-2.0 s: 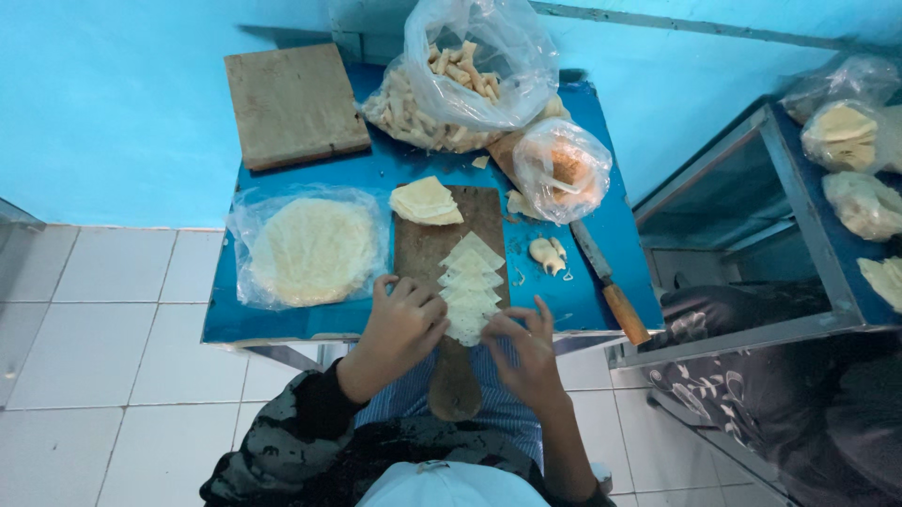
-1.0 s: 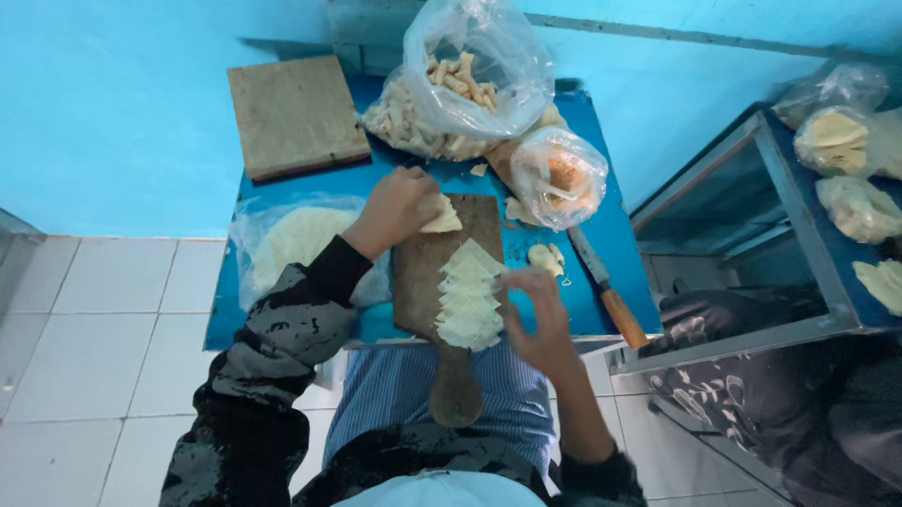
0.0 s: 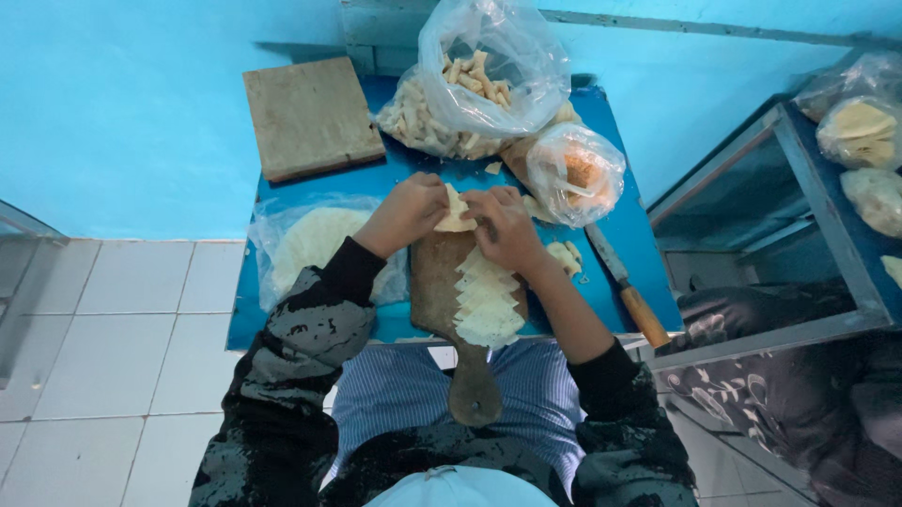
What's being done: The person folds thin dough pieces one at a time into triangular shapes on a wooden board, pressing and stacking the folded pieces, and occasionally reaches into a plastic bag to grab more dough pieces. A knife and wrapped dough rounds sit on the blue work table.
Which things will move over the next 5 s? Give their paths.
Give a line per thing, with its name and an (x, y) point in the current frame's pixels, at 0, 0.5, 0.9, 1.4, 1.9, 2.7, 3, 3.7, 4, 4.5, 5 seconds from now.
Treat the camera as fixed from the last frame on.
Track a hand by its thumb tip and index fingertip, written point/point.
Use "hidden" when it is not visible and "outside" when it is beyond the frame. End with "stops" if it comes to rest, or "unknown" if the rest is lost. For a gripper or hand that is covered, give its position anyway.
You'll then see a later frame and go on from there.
thin dough wrapper wedge: hidden (450, 207) (452, 208) (413, 164) (469, 263) (496, 314) (502, 323) (496, 324) (494, 328) (487, 333) (488, 338)
thin dough wrapper wedge: hidden (451, 207) (452, 208) (414, 164) (465, 260) (429, 279) (418, 262) (428, 276) stops
left hand: (445, 215)/(443, 209) (445, 201)/(440, 197) (450, 197)/(443, 192) (395, 144)/(403, 142) (455, 247)/(451, 230) (405, 258)/(412, 257) (434, 272)/(414, 250) (482, 328)/(494, 305) (484, 329)/(488, 319) (471, 333)/(466, 322) (474, 342)/(467, 334)
right hand: (482, 225)/(465, 199) (482, 225)/(465, 198) (480, 226)/(459, 197) (475, 220)/(468, 192) (489, 285)/(512, 234) (527, 314)/(555, 280) (528, 318)/(554, 287) (520, 325)/(541, 295) (504, 339)/(529, 292) (501, 323)/(517, 293) (504, 329)/(514, 300)

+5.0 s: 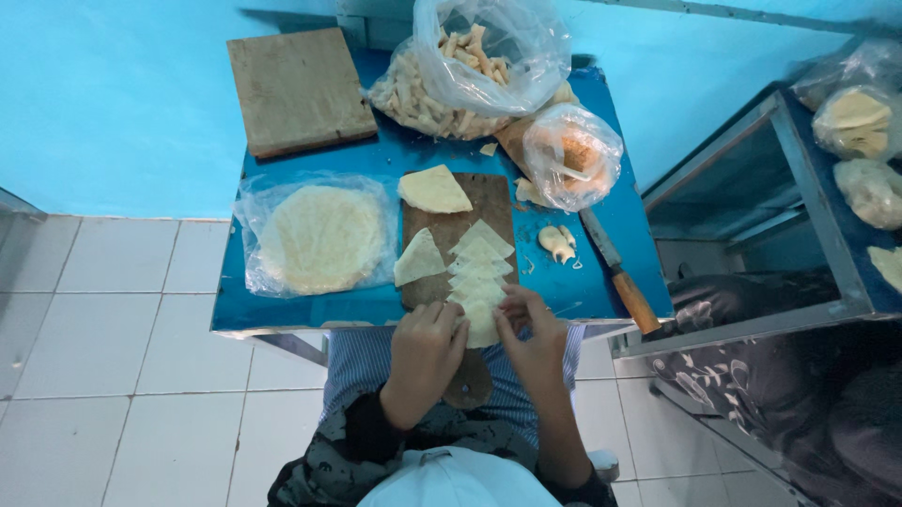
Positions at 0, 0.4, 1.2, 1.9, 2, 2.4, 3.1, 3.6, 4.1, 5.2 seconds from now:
white plastic spoon: hidden hidden hidden hidden hidden hidden hidden (586, 150) (588, 158) (605, 178)
right hand: (495, 314)/(507, 285) (503, 312)/(515, 287) (515, 317)/(487, 298) (537, 300)/(543, 284) (567, 259)/(589, 237) (578, 180)/(588, 143) (567, 171)/(578, 156) (567, 161)/(594, 150) (617, 161)/(652, 160) (634, 177)/(662, 175)

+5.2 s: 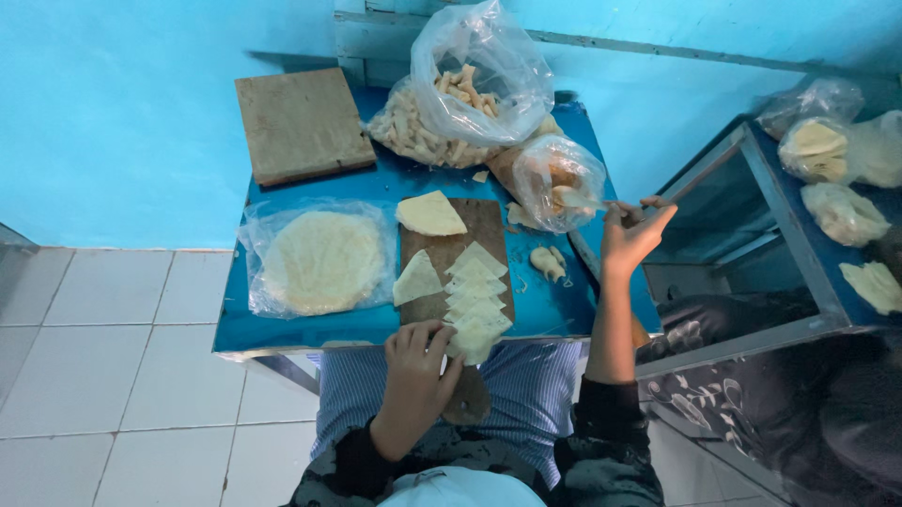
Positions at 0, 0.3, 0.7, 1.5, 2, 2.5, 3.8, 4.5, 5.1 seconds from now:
white plastic spoon: (591, 203) (577, 183) (578, 198) (581, 199) (581, 195) (578, 198) (487, 343) stops
left hand: (460, 361)/(449, 332) (459, 360)/(450, 332) (460, 359)/(451, 331) (461, 356)/(449, 336) (455, 346)/(447, 334) (453, 345)/(447, 331) (445, 345)/(437, 325) stops
right hand: (618, 202)/(644, 200) (586, 197)/(596, 194) (608, 197)/(635, 191) (613, 197)/(640, 191) (611, 193)/(636, 188) (604, 194)/(632, 189) (527, 348)/(559, 331) (527, 355)/(565, 341) (529, 352)/(566, 336)

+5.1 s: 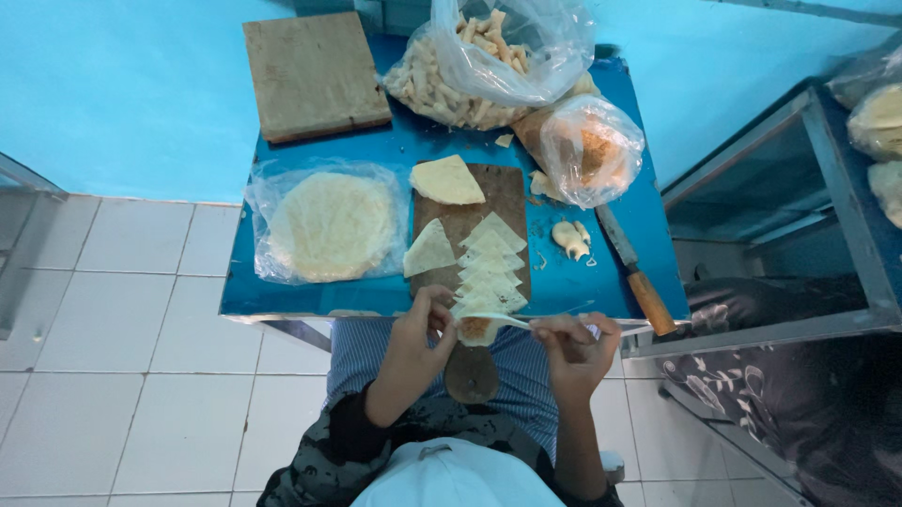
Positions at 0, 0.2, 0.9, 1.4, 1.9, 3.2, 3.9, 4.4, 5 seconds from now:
left hand: (456, 322)/(448, 296) (458, 324)/(452, 297) (470, 332)/(465, 306) (471, 340)/(469, 329) (473, 339)/(471, 328) (476, 343)/(474, 334) (477, 328)/(473, 320) (473, 326)/(471, 317) (472, 319)/(471, 310)
right hand: (542, 328)/(583, 315) (552, 320)/(590, 306) (620, 203)/(666, 171) (496, 346)/(517, 325) (498, 343)/(539, 330) (491, 345)/(504, 326) (491, 333)/(496, 303) (494, 327)/(499, 294) (489, 325)/(490, 298)

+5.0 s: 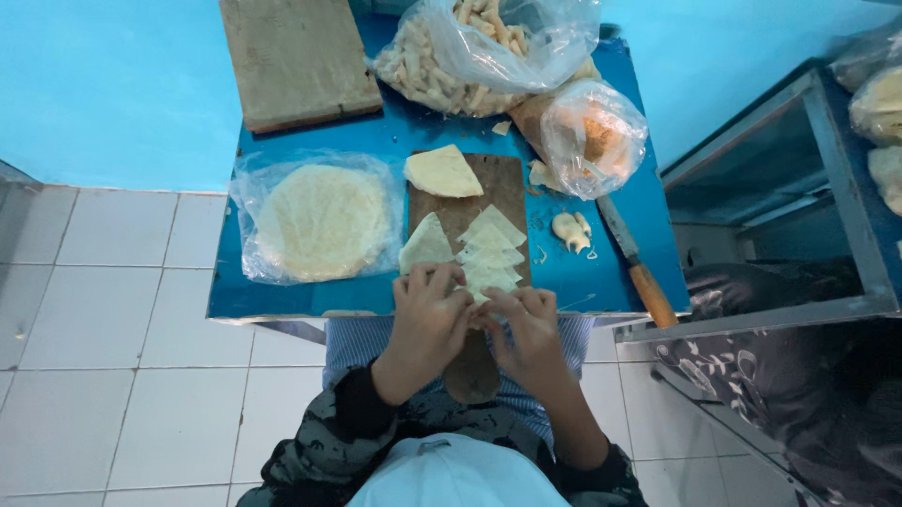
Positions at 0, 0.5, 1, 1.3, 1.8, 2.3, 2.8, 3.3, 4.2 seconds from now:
thin dough wrapper wedge: (478, 310) (478, 310) (479, 312) (477, 309) (476, 300) (496, 286) (507, 277) (609, 171) hidden
thin dough wrapper wedge: (426, 245) (426, 245) (426, 245) (426, 245) (426, 245) (426, 245) (426, 245) (426, 245) (430, 222)
left hand: (470, 313)/(469, 304) (471, 313)/(469, 297) (468, 326)/(471, 314) (475, 328)/(475, 300) (468, 322)/(470, 305) (462, 333)/(466, 317) (471, 319)/(458, 314) (466, 324)/(466, 315) (464, 324)/(463, 314)
right hand: (487, 318)/(488, 292) (484, 312)/(486, 283) (489, 308)/(488, 271) (488, 300)/(485, 270) (489, 300)/(488, 274) (482, 287)/(490, 242) (519, 269)/(520, 236) (567, 201)/(603, 143) (447, 213)/(424, 177)

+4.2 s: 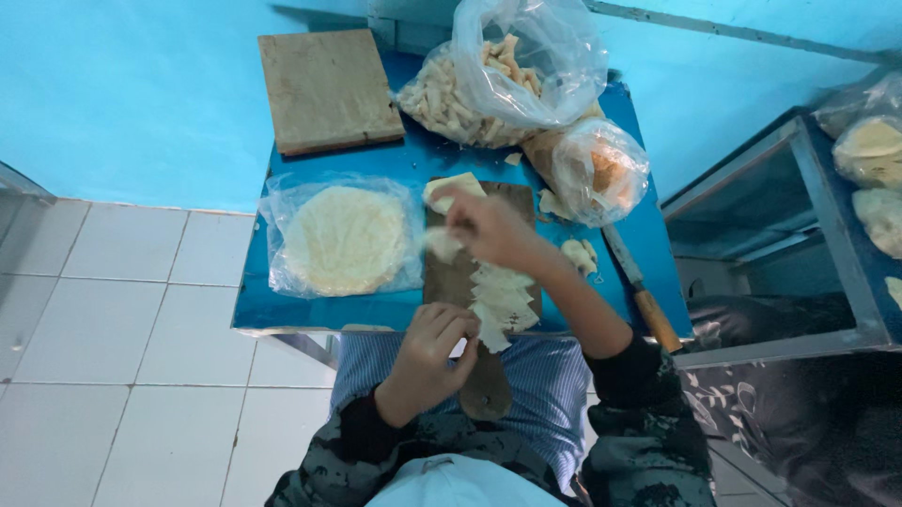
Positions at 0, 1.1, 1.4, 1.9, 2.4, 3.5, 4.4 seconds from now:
thin dough wrapper wedge: (443, 244) (467, 255) (460, 292) (454, 294) stops
left hand: (472, 343)/(472, 333) (444, 269)/(453, 253) (429, 320)/(440, 303) (420, 315)/(425, 302) (421, 320)/(427, 303) (433, 307)/(428, 302) (431, 299)/(426, 288)
right hand: (457, 236)/(437, 201) (483, 253)/(490, 230) (502, 309)/(500, 283) (591, 222)/(598, 198) (594, 212)/(607, 190) (629, 178)/(668, 169) (525, 295)/(553, 284)

